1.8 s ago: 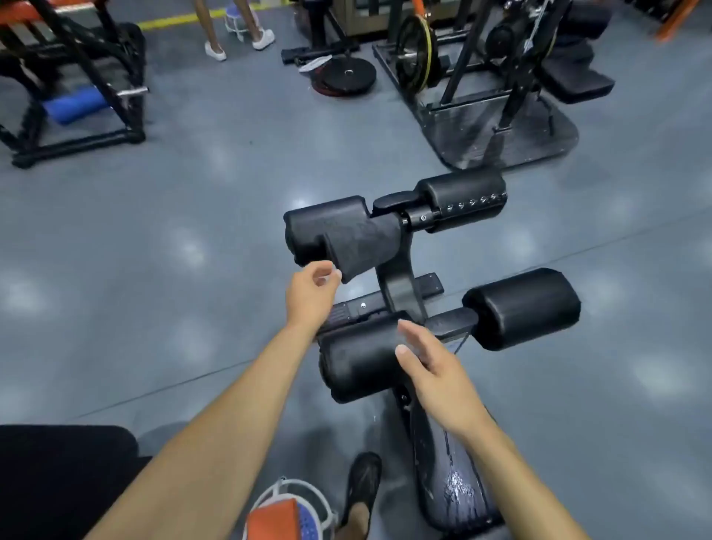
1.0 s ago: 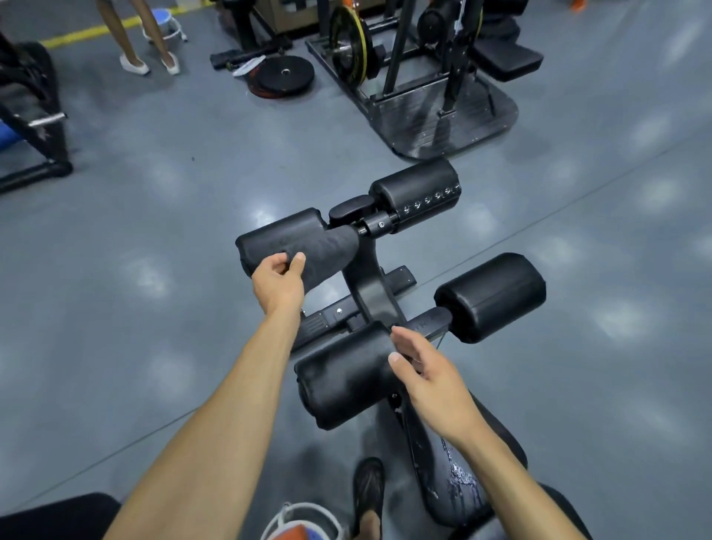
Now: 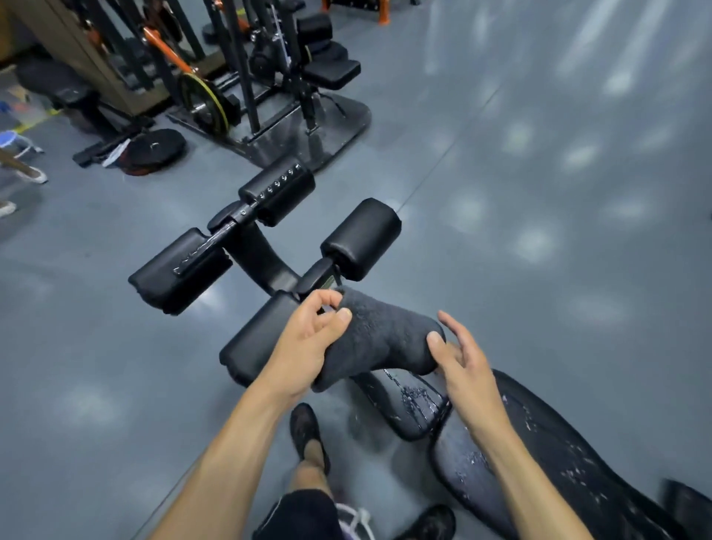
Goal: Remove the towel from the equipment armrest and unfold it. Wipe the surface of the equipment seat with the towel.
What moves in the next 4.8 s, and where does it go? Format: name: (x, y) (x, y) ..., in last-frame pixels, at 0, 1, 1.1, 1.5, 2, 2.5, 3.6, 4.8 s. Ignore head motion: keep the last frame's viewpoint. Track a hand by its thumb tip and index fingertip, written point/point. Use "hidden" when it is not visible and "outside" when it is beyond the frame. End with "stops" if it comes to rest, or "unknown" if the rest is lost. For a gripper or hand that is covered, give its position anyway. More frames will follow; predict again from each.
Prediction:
dark gray towel: (378, 337) (396, 367) (397, 367) (381, 388) (355, 425) (345, 453) (408, 412) (364, 331)
left hand: (348, 311)/(346, 310) (374, 366)/(379, 349) (374, 367)/(378, 351) (357, 384)/(360, 371) (334, 411)/(337, 400) (337, 427)/(340, 425) (335, 362)/(339, 365) (320, 342)/(323, 344)
right hand: (429, 332)/(434, 311) (401, 382)/(414, 359) (398, 383)/(411, 358) (388, 396)/(395, 382) (361, 436)/(376, 434) (352, 478)/(360, 443) (407, 407)/(401, 401) (352, 326)/(363, 337)

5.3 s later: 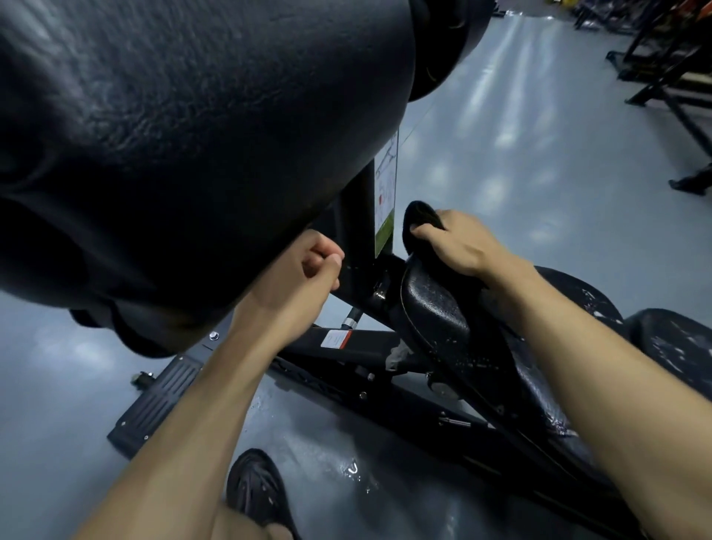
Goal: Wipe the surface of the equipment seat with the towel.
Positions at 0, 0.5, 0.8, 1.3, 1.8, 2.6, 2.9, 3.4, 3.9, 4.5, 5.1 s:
dark gray towel: (425, 232) (422, 242) (405, 274) (390, 285) (332, 396) (424, 247) (418, 261) (394, 283) (588, 218) (463, 325) (486, 364)
left hand: (335, 254)/(344, 260) (307, 245)/(315, 250) (302, 244)/(311, 250) (266, 253)/(282, 269) (313, 237)/(324, 245) (306, 227)/(315, 254) (331, 232)/(341, 238) (294, 219)/(306, 245) (363, 249)/(375, 251) (389, 250)/(399, 253) (414, 248)/(423, 251)
right hand: (413, 230)/(431, 243) (384, 258)/(411, 268) (373, 310)/(390, 323) (339, 297)/(376, 246) (354, 347)/(350, 360) (384, 287)/(395, 283) (374, 323)/(376, 307) (353, 311)/(350, 295) (651, 129)/(615, 184) (382, 353)/(413, 290) (434, 389)/(468, 315)

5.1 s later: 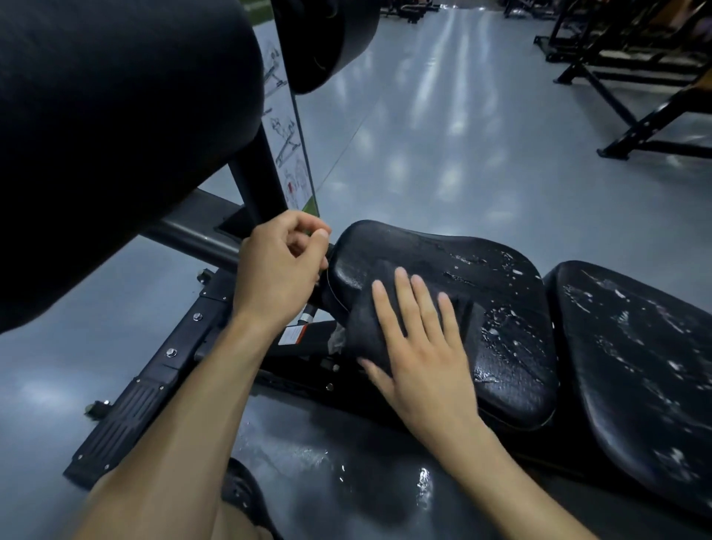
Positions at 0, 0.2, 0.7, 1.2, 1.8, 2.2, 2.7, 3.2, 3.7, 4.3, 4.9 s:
dark gray towel: (409, 328) (436, 349) (459, 361) (385, 245) (391, 238) (409, 240) (423, 258) (486, 270) (510, 306) (520, 345) (499, 383)
left hand: (321, 227)/(330, 230) (304, 229)/(314, 232) (328, 244)/(337, 250) (314, 229)/(323, 235) (332, 209)/(338, 212) (352, 219)/(357, 221) (373, 230)/(380, 230) (369, 229)/(376, 229) (396, 247)/(403, 244) (427, 264)/(434, 261) (371, 244)/(380, 243)
right hand: (367, 360)/(387, 285) (387, 369)/(408, 302) (420, 389)/(429, 329) (349, 213)/(361, 215) (348, 229)/(371, 215) (374, 227)/(394, 221) (373, 276)/(400, 222) (450, 277)/(460, 237) (478, 321)/(487, 271) (489, 368)/(500, 306) (449, 423)/(480, 345)

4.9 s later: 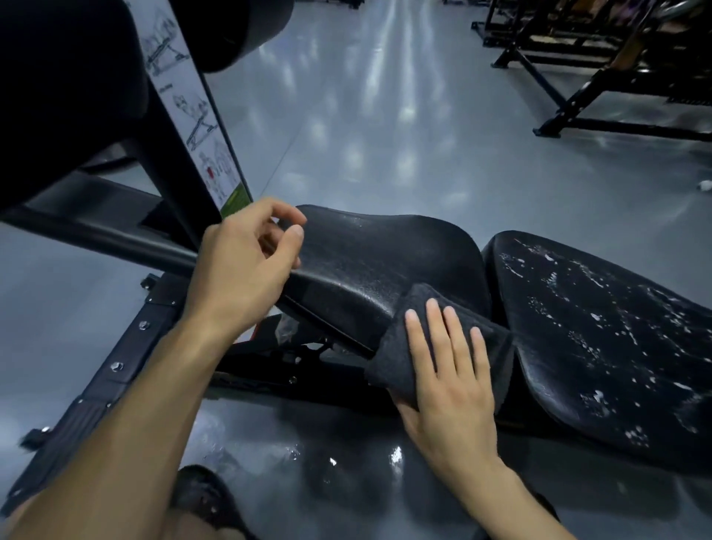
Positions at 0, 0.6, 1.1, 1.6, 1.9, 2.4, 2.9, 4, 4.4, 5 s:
dark gray towel: (439, 351) (389, 330) (301, 253) (320, 217) (396, 222) (448, 230) (459, 249) (536, 376) outside (659, 438)
left hand: (296, 225)/(305, 223) (219, 206)/(228, 204) (221, 211)/(230, 209) (238, 207)/(248, 206) (284, 212)/(292, 212) (358, 269)/(357, 241) (407, 280)/(408, 256) (464, 332)/(467, 321) (492, 347)/(499, 327) (507, 319)/(508, 310)
right hand: (397, 396)/(418, 317) (374, 376)/(352, 300) (255, 289)/(256, 224) (278, 225)/(287, 208) (361, 220)/(369, 211) (419, 230)/(431, 206) (438, 251)/(438, 217) (543, 367)/(528, 346) outside (610, 420)/(643, 387)

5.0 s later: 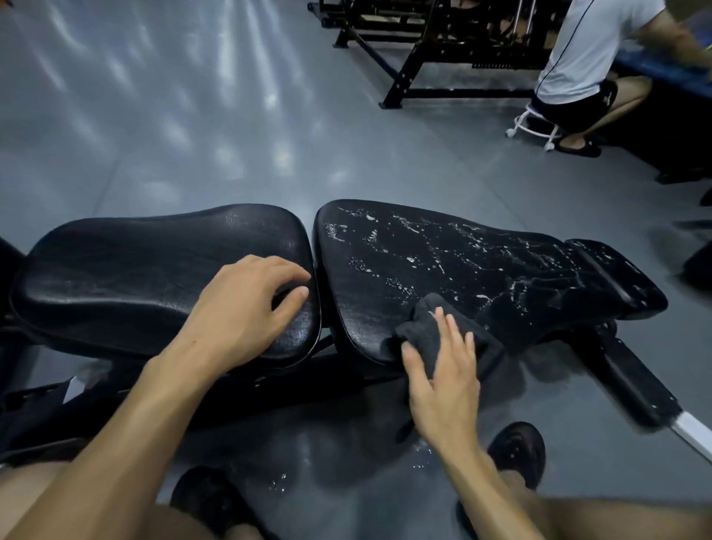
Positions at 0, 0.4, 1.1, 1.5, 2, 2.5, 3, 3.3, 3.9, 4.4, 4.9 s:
dark gray towel: (445, 345) (452, 301) (395, 301) (378, 287) (368, 243) (349, 225) (339, 218) (385, 202) (403, 214) (431, 224) (422, 220)
left hand: (303, 286)/(309, 276) (300, 275)/(309, 266) (308, 252)/(319, 249) (294, 244)/(307, 239) (283, 243)/(298, 237) (280, 234)/(296, 228) (283, 226)/(300, 226) (288, 234)/(305, 228) (361, 278)/(356, 261) (359, 283)/(355, 271) (358, 284)/(353, 276)
right hand: (406, 345)/(434, 308) (428, 283)/(446, 269) (375, 304)/(377, 265) (355, 303)/(350, 262) (342, 252)/(341, 216) (326, 238)/(322, 209) (314, 233)/(307, 204) (361, 193)/(365, 195) (378, 217)/(381, 196) (408, 230)/(403, 209) (403, 223)/(396, 202)

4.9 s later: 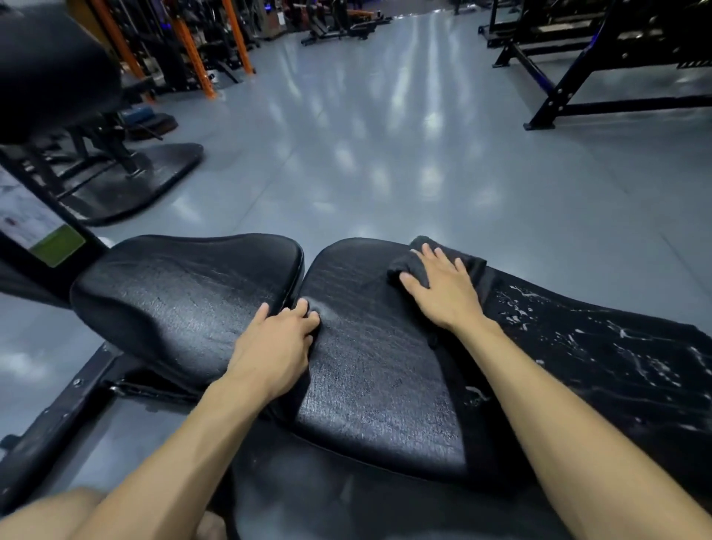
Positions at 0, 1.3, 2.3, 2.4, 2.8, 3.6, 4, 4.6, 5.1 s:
dark gray towel: (436, 273) (361, 306) (495, 371) (491, 381) (578, 405) (586, 415) (508, 406) (533, 307) (538, 289)
left hand: (304, 332)/(315, 321) (283, 288)/(301, 284) (338, 326)/(363, 315) (340, 327)/(364, 316) (370, 339)/(395, 331) (394, 344)/(413, 341) (389, 330)/(410, 326) (384, 316)/(406, 310) (388, 307)/(410, 300)
right hand: (403, 274)/(412, 248) (344, 334)/(338, 288) (457, 380)/(471, 335) (441, 387)/(463, 344) (529, 391)/(566, 361) (551, 409)/(572, 368) (468, 420)/(477, 364) (497, 296)/(511, 272) (509, 267)/(512, 263)

